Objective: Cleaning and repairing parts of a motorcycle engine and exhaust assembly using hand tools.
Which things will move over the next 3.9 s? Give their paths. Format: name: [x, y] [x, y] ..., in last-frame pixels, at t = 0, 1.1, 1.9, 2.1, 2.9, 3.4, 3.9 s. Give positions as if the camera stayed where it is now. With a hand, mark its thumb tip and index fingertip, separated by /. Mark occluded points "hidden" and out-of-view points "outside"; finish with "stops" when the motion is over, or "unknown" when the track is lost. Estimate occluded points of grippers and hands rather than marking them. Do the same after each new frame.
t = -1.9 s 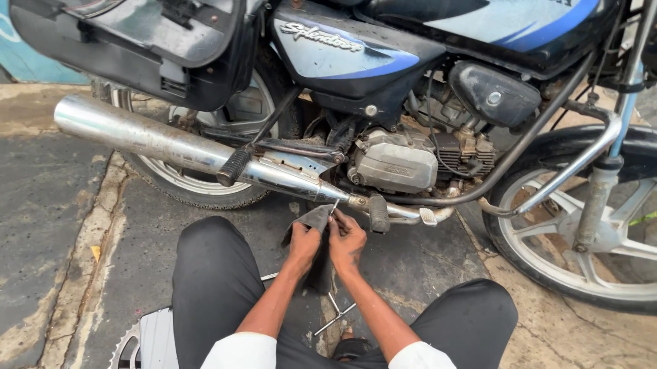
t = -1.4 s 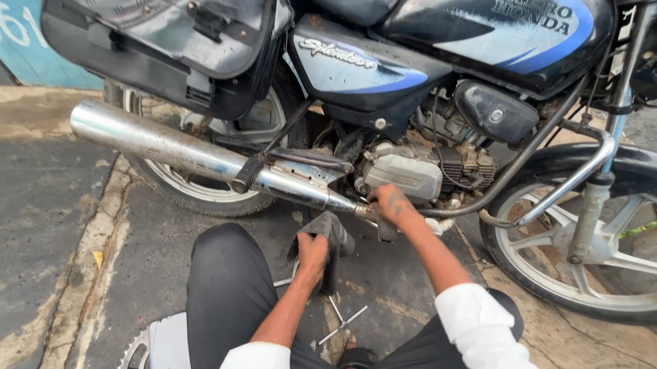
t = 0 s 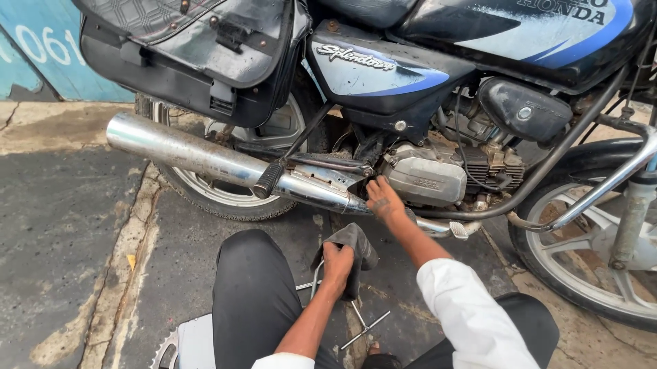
left hand: [351, 234]/[352, 237] [340, 233]/[342, 235] stops
right hand: [380, 206]/[377, 202] [386, 202]/[387, 202] [389, 200]/[388, 201] [389, 201]/[390, 204] [355, 215]/[389, 199] [376, 187]/[381, 178] [381, 183]/[384, 181]

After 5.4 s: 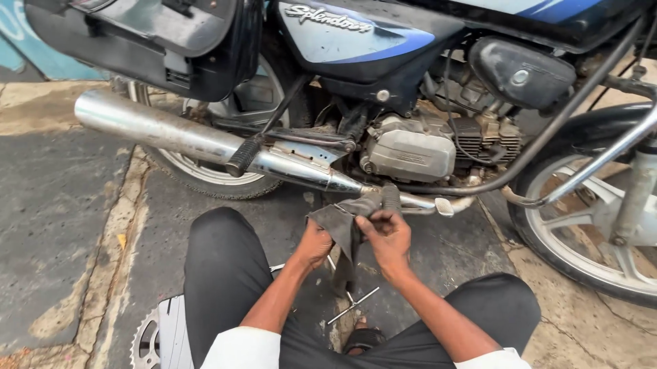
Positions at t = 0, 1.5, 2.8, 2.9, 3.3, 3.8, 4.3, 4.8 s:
dark grey cloth rag: [344, 225] [347, 235] [350, 240] [350, 242] [345, 242] [349, 239] [344, 241] [349, 237]
long metal bolt: [344, 210] [366, 221] [368, 224] [369, 225] [363, 223] [365, 224] [362, 227] [372, 223]
left hand: [348, 225]/[350, 215] [354, 228]/[355, 221] [356, 237]/[357, 228] [355, 237]/[357, 226] [347, 230]/[349, 225] [345, 231]/[347, 225] [350, 232]/[351, 230] [347, 226]/[349, 224]

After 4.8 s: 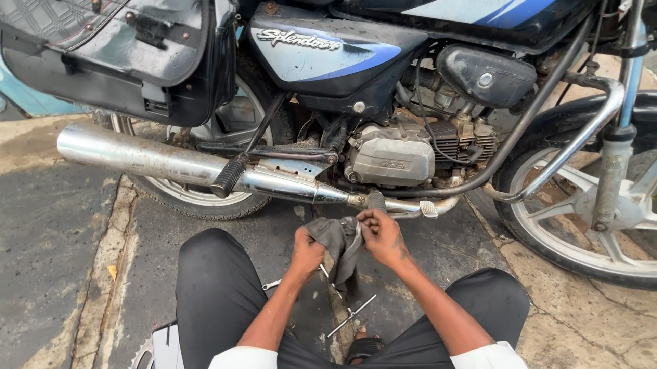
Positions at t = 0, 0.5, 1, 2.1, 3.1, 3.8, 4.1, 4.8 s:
long metal bolt: [358, 228] [348, 228] [348, 236] hidden hidden hidden [354, 224] [351, 234]
left hand: [334, 232]/[336, 230] [338, 232]/[340, 233] [340, 235]/[342, 229] [343, 238]/[340, 235] [328, 241]/[336, 233] [330, 239]/[330, 231] [337, 238]/[343, 233] [345, 242]/[341, 234]
right hand: [359, 228]/[356, 220] [352, 237]/[349, 222] [349, 244]/[348, 231] [354, 230]/[353, 238] [352, 226]/[360, 236] [355, 224]/[361, 228] [356, 226]/[359, 227] [356, 224]/[368, 234]

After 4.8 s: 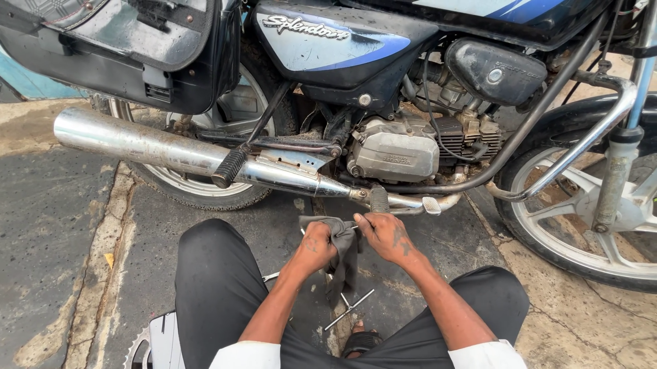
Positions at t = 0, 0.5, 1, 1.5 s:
dark grey cloth rag: [340, 244] [336, 244] [326, 224] [326, 233]
long metal bolt: [351, 229] [349, 227] [368, 201] [360, 209]
left hand: [345, 237]/[341, 228] [340, 224]/[338, 235] [309, 206]/[308, 211] [331, 221]/[323, 208]
right hand: [356, 219]/[368, 229] [353, 235]/[349, 225] [376, 209]/[371, 204] [369, 211]/[359, 212]

